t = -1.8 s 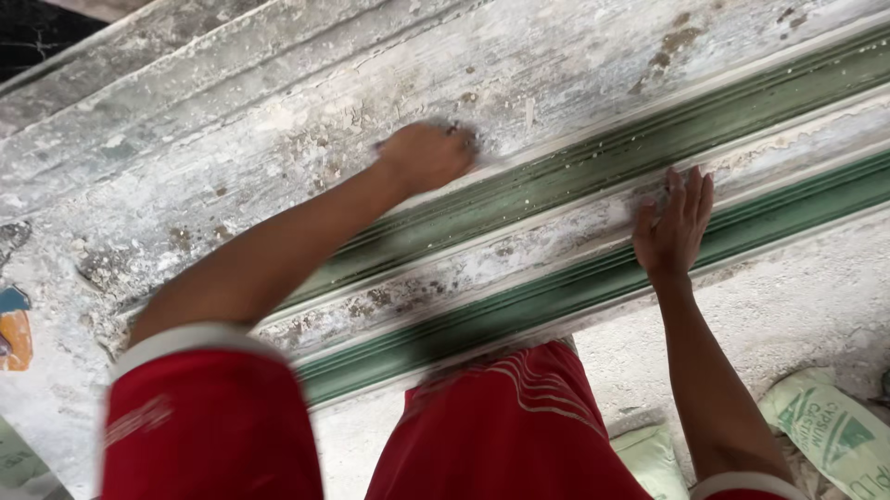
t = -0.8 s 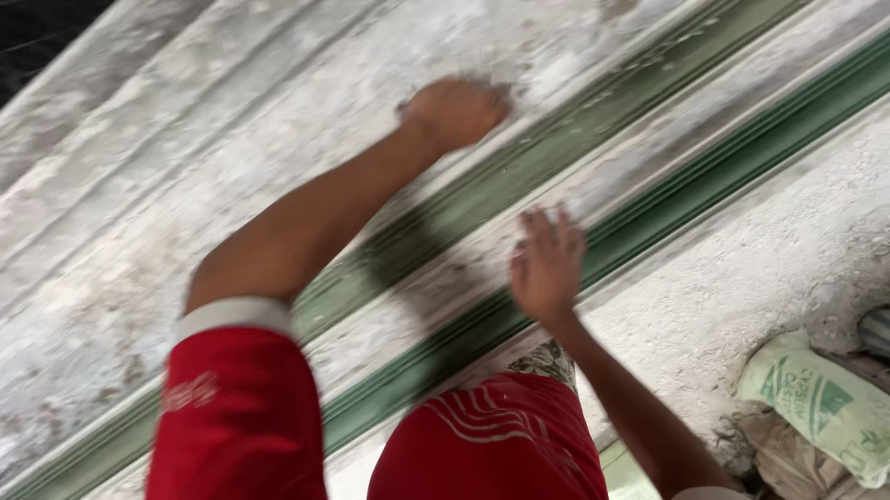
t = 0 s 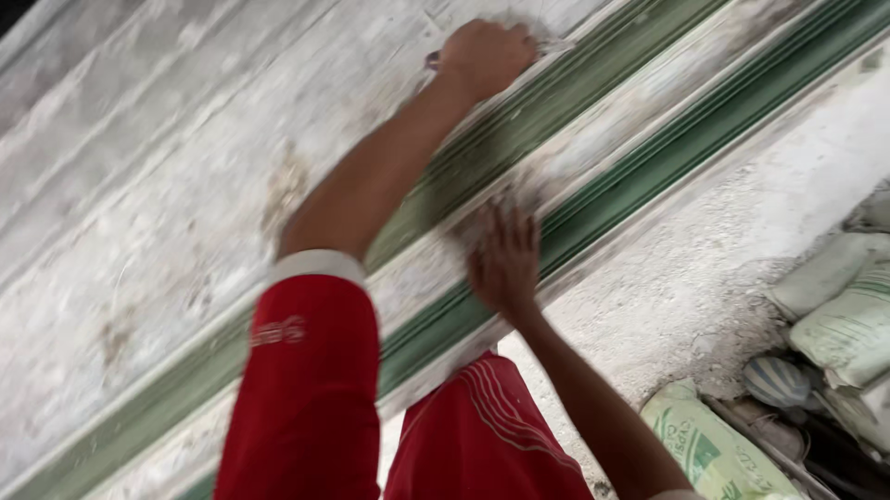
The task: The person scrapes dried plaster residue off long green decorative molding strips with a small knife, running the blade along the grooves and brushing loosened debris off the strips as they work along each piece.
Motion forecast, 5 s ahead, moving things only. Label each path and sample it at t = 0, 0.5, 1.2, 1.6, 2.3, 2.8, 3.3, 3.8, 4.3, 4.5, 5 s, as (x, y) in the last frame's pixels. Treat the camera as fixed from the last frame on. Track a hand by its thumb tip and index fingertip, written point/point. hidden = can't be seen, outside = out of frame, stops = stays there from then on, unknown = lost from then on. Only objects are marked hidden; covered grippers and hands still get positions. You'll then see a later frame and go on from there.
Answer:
small metal scraper knife: (537, 46) (611, 4) outside (515, 252) outside (89, 492) outside outside outside outside outside
long olive-green molding strip: (396, 229) (396, 229) (396, 229) (396, 229) (396, 229) (396, 229) (396, 229) (396, 229) (79, 438) (73, 447) (49, 446)
left hand: (521, 55)/(527, 50) (582, 26)/(587, 18) outside (546, 275)/(520, 267) outside (138, 475)/(104, 491) outside outside outside outside outside
right hand: (473, 247)/(484, 210) (712, 52)/(736, 16) (675, 62)/(699, 12) (693, 43)/(684, 11) (344, 420)/(349, 406) (56, 468)/(16, 452) (129, 404)/(99, 390) (28, 490)/(1, 469) (64, 491)/(18, 442) (64, 497)/(5, 450) (45, 494)/outside

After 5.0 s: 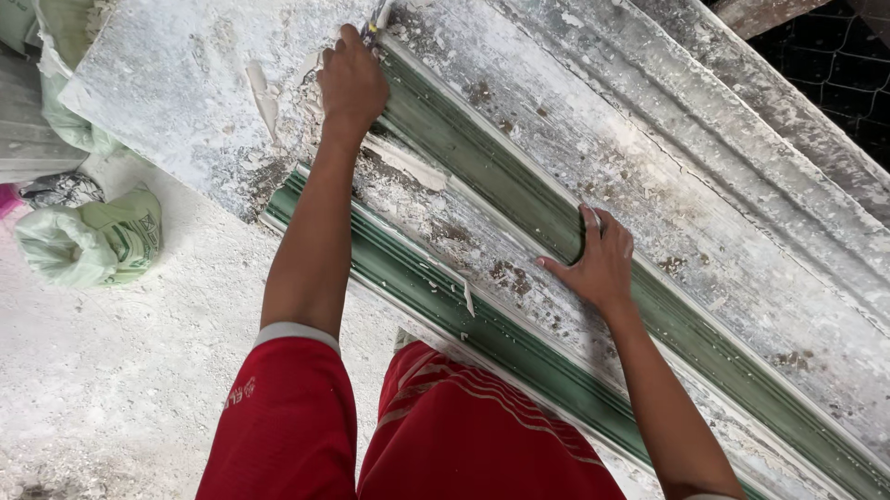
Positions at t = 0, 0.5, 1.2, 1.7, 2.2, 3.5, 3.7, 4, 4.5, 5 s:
small metal scraper knife: (375, 25) (435, 197) (447, 226) (692, 390) (746, 428) outside outside outside outside outside
long olive-green molding strip: (654, 303) (645, 300) (679, 327) (794, 413) stops
left hand: (370, 55)/(352, 32) (436, 224)/(427, 222) (419, 238)/(434, 222) (658, 401)/(665, 395) (722, 434)/(731, 426) outside outside outside outside outside
right hand: (540, 262)/(586, 207) (547, 250)/(585, 210) (660, 318)/(686, 304) (656, 447)/(686, 448) (668, 483)/(694, 480) outside outside outside outside outside

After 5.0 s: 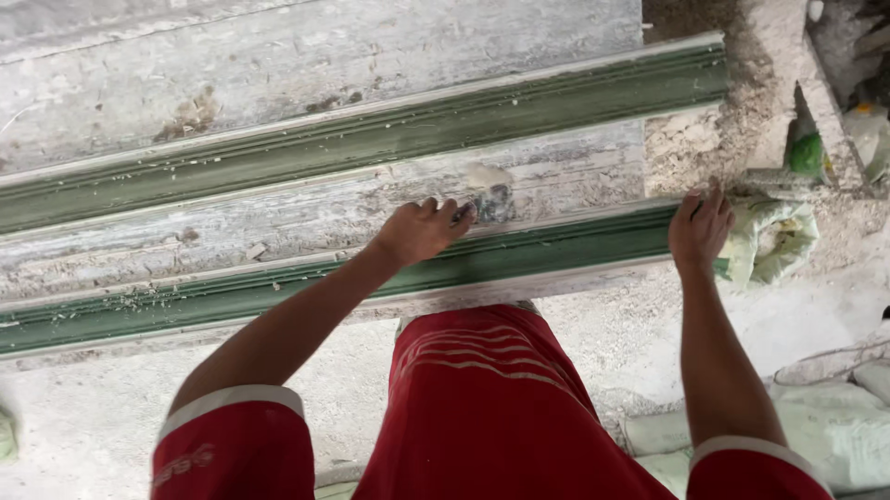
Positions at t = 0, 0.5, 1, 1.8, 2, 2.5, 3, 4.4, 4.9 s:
small metal scraper knife: (480, 207) (544, 188) (347, 200) (546, 147) (672, 136) (664, 152) (326, 275) outside outside
left hand: (441, 218)/(465, 206) (517, 214)/(525, 202) (330, 224)/(334, 206) (527, 177)/(541, 163) (664, 161)/(665, 147) (665, 169)/(681, 151) (351, 300)/(311, 286) outside outside
right hand: (696, 182)/(717, 169) (696, 194)/(706, 177) (692, 193)/(713, 176) (702, 178)/(695, 197) (699, 177)/(692, 198) (692, 177)/(685, 196) (668, 138)/(728, 117) outside outside

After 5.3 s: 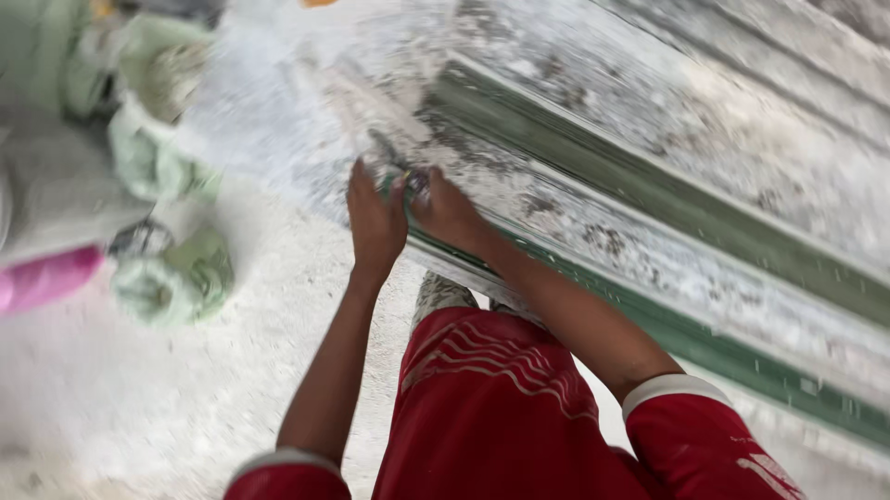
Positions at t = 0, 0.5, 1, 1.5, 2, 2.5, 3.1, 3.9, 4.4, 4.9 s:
small metal scraper knife: (403, 169) (551, 256) (718, 332) (675, 301) (727, 312) (792, 358) outside outside outside outside
left hand: (396, 181)/(371, 160) (541, 253)/(541, 242) (711, 323)/(704, 320) (669, 306)/(673, 296) (706, 309)/(731, 315) (771, 348)/(790, 356) outside outside outside outside
right hand: (407, 204)/(420, 173) (664, 350)/(726, 363) (640, 344)/(696, 371) (766, 411)/(813, 428) (755, 410)/(803, 427) (750, 419)/(804, 437) (795, 469)/(826, 471) outside outside outside

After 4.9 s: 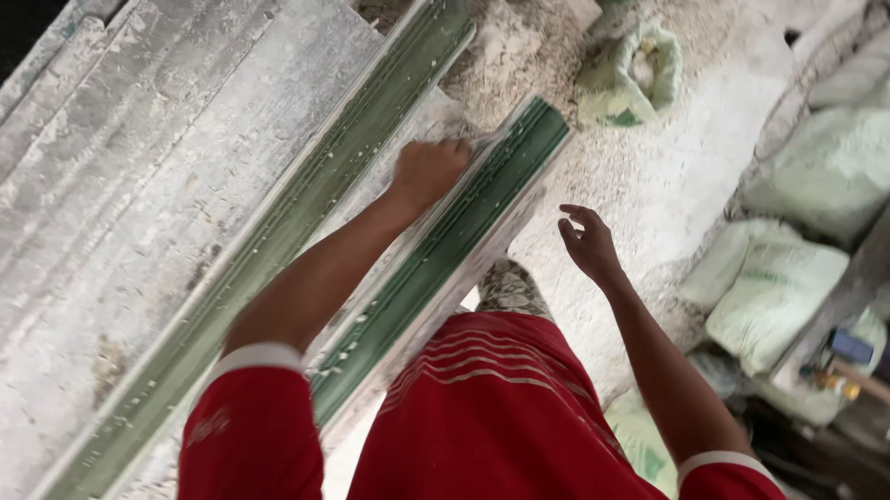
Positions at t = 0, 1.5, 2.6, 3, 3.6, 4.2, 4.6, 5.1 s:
small metal scraper knife: (473, 144) (402, 329) (361, 373) (393, 312) (399, 338) (398, 325) (515, 187) (523, 183)
long dark green molding strip: (327, 389) (235, 455) (212, 475) (215, 468) (218, 468) (222, 472) (231, 473) (255, 441)
left hand: (462, 150)/(465, 136) (412, 369)/(408, 353) (369, 414)/(365, 398) (394, 347)/(391, 327) (406, 367)/(404, 350) (406, 340)/(403, 325) (522, 195)/(518, 184) (531, 189)/(526, 170)
right hand: (560, 217)/(560, 203) (521, 93)/(531, 76) (469, 165)/(449, 143) (480, 153)/(448, 138) (490, 150)/(450, 139) (488, 161)/(442, 148) (509, 138)/(471, 119) (526, 63)/(508, 79)

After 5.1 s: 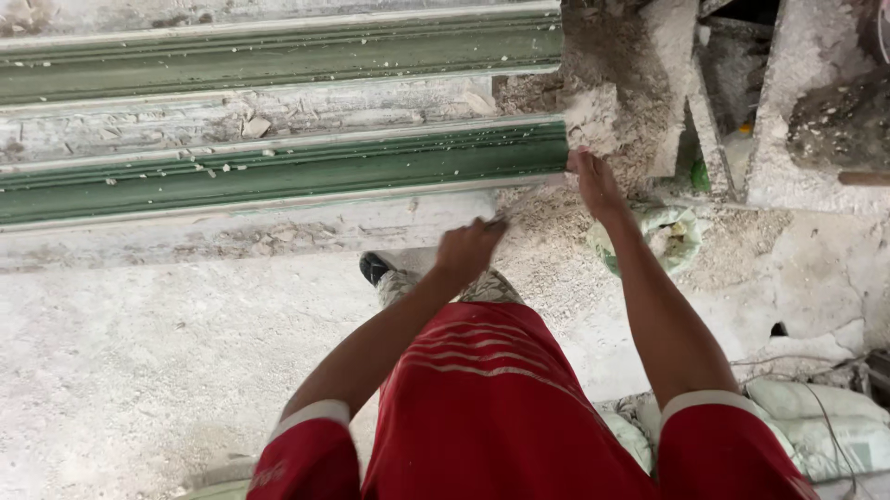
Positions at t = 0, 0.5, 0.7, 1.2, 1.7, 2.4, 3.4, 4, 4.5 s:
small metal scraper knife: (496, 222) (492, 244) (483, 228) (328, 256) (205, 244) (129, 238) outside outside outside
long dark green molding strip: (90, 189) (126, 195) (120, 195) (105, 190) stops
left hand: (497, 231)/(508, 215) (488, 266)/(496, 249) (466, 252)/(468, 243) (340, 261)/(314, 249) (243, 238)/(217, 246) (163, 244)/(147, 245) outside outside outside
right hand: (579, 137)/(560, 141) (581, 151)/(558, 174) (589, 144)/(555, 163) (568, 130)/(579, 140) (381, 198)/(360, 158) (303, 198)/(282, 162) (199, 195)/(177, 173) outside outside

